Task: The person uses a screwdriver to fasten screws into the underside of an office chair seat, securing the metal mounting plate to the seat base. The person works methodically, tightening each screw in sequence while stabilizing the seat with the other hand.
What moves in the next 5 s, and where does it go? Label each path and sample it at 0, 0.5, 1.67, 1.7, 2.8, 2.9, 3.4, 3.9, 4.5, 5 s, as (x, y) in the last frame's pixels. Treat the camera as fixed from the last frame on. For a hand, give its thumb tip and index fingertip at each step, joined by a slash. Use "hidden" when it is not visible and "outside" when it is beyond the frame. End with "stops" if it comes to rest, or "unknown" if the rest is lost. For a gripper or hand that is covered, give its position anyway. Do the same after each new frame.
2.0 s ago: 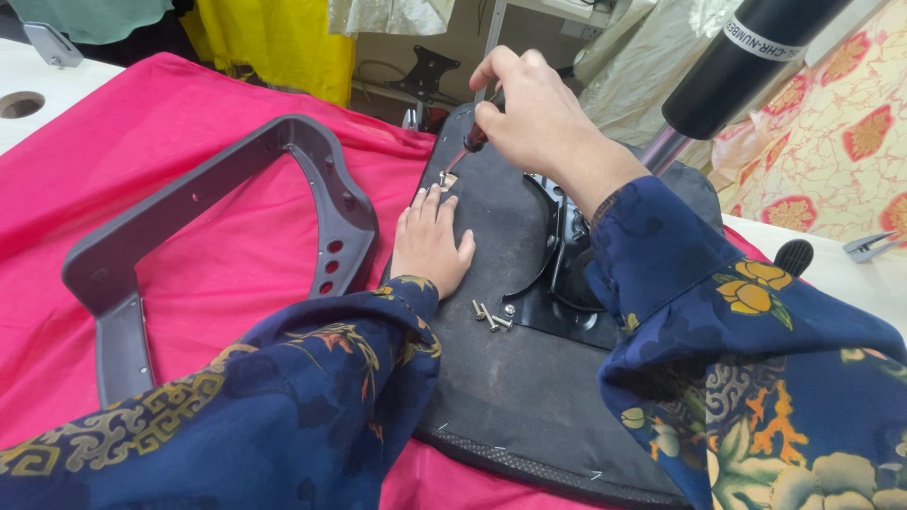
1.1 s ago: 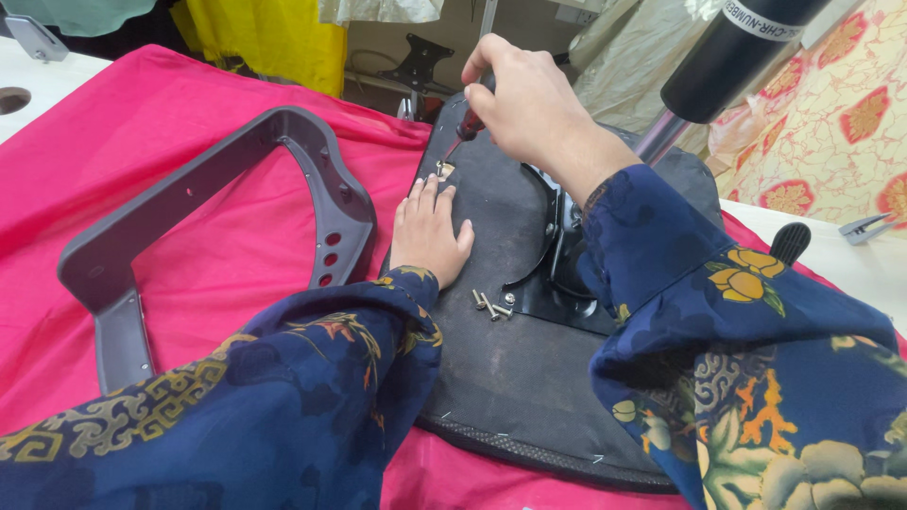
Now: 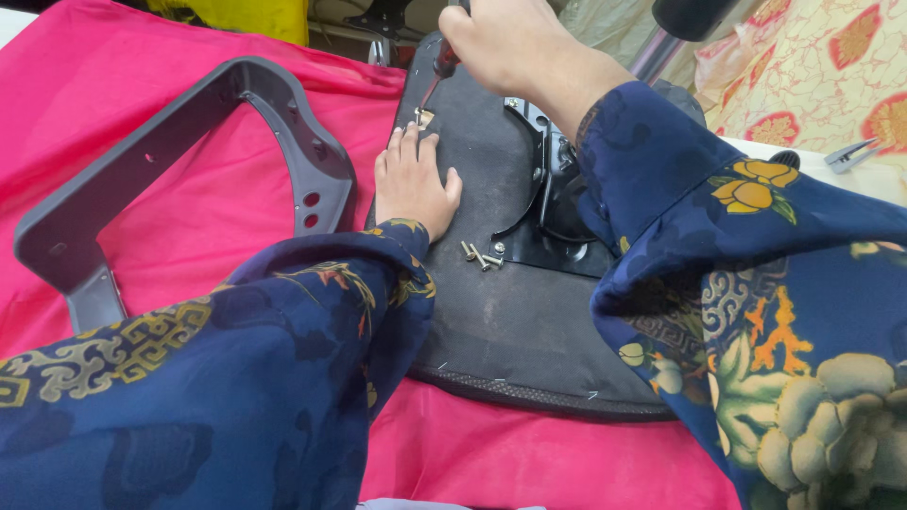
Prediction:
right hand: (458, 34)/(467, 34) (480, 21)/(479, 11) (467, 29)/(464, 19) (468, 26)/(465, 20) (447, 28)/(448, 30) (444, 32)/(441, 22) (436, 33)/(435, 20) (449, 29)/(438, 11) (437, 39)/(426, 20) (443, 28)/outside

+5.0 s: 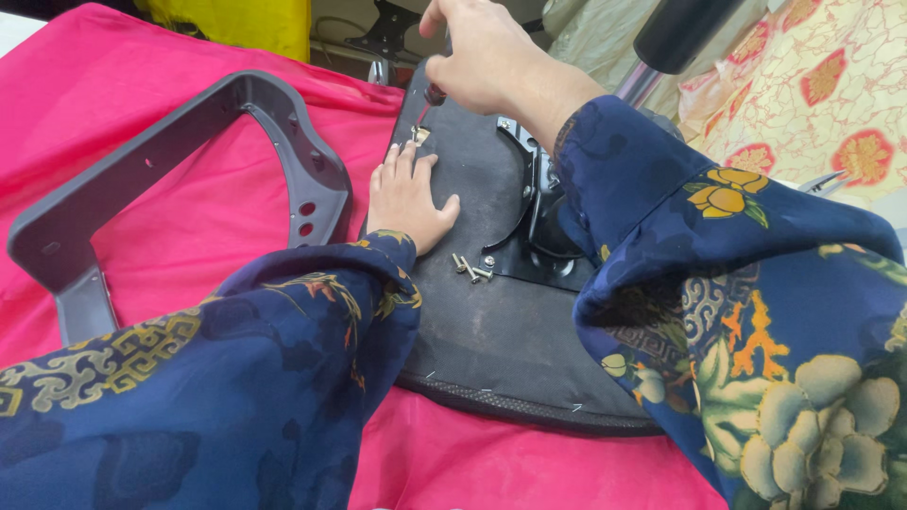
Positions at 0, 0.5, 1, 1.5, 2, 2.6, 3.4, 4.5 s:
left hand: (452, 200)/(429, 155) (445, 199)/(427, 159) (441, 213)/(422, 168) (442, 237)/(417, 184) (452, 266)/(418, 198) (459, 278)/(417, 195) stops
right hand: (438, 61)/(438, 34) (442, 46)/(452, 35) (439, 54)/(440, 35) (434, 58)/(438, 25) (451, 47)/(452, 38) (453, 58)/(460, 28) (436, 48)/(435, 35) (427, 56)/(441, 29)

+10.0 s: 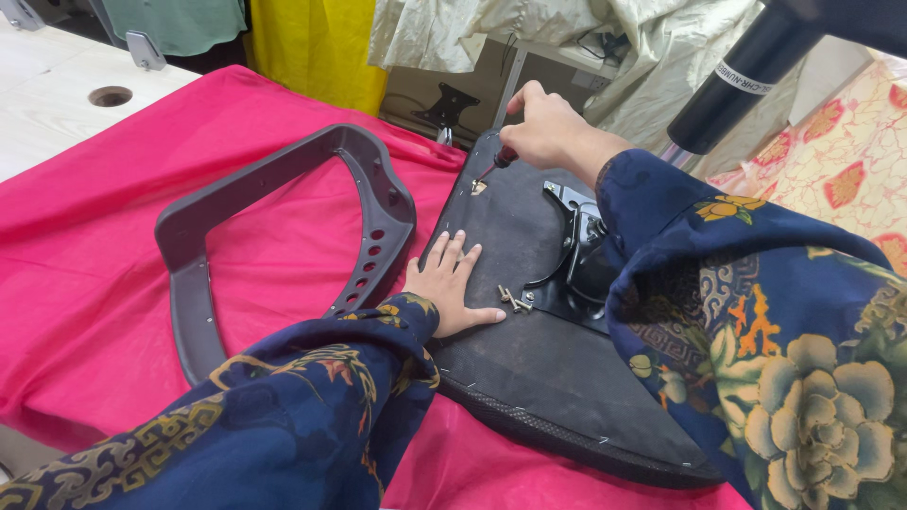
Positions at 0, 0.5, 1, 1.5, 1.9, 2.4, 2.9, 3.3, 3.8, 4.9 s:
right hand: (508, 136)/(520, 106) (513, 126)/(515, 116) (507, 127)/(513, 119) (517, 126)/(521, 119) (514, 138)/(518, 111) (509, 135)/(506, 114) (508, 135)/(506, 113) (508, 128)/(509, 127) (503, 130)/(507, 114) (509, 130)/(512, 122)

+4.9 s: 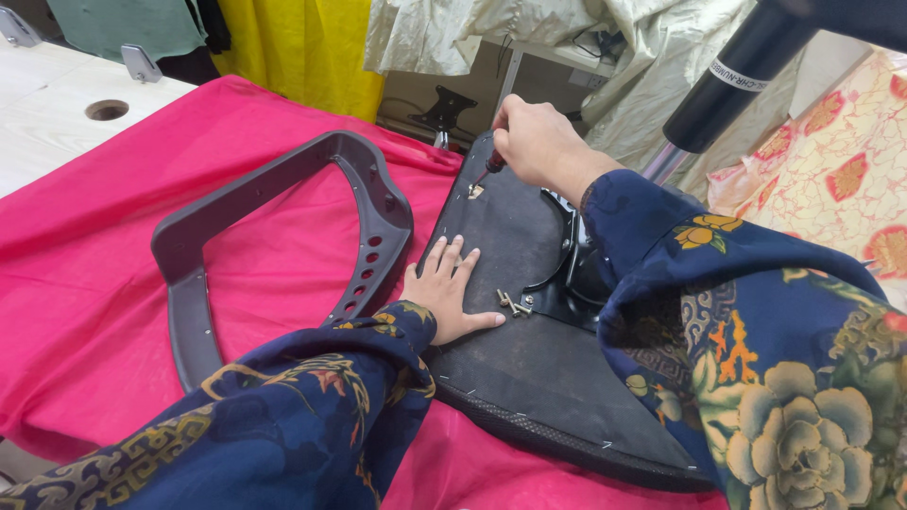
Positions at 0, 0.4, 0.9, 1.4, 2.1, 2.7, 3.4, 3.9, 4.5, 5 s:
red and black handled screwdriver: (493, 164) (496, 170) (510, 240) (547, 287) (539, 298) stops
left hand: (501, 322)/(471, 248) (503, 319)/(472, 246) (501, 316)/(471, 247) (510, 287)/(481, 222) (486, 203)/(472, 181) (475, 204)/(482, 200) (481, 200)/(478, 195) (483, 197)/(466, 187) (475, 199)/(470, 179) (473, 201)/(484, 195)
right hand: (503, 134)/(506, 126) (500, 145)/(508, 150) (525, 257)/(531, 238) (544, 314)/(537, 306) (539, 328)/(536, 317) (537, 332)/(534, 322) (534, 334)/(533, 324) (535, 333)/(534, 322) stops

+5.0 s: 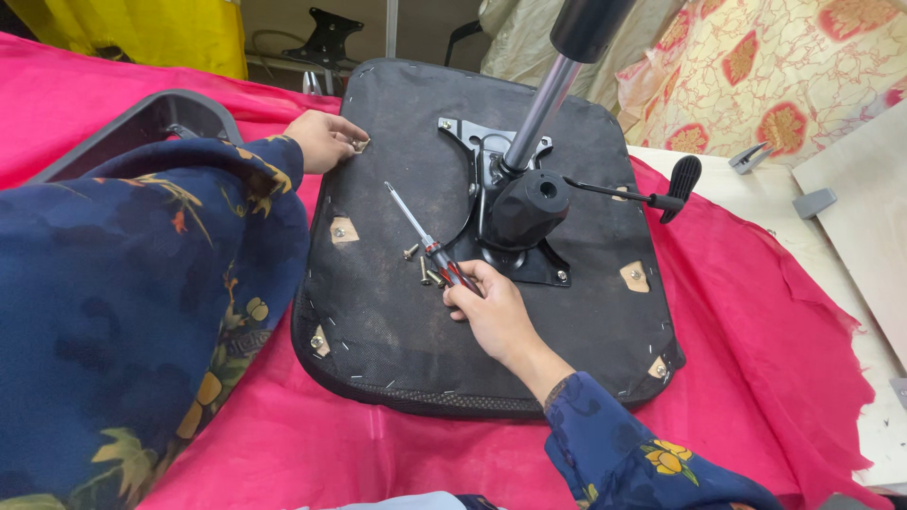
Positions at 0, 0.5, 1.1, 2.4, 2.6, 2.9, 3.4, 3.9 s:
left hand: (353, 151)/(366, 141) (359, 147)/(342, 143) (358, 147)/(336, 140) (356, 147)/(353, 132) (360, 141)/(344, 137) (354, 150)/(366, 146) (358, 141)/(349, 138) (363, 146)/(350, 124)

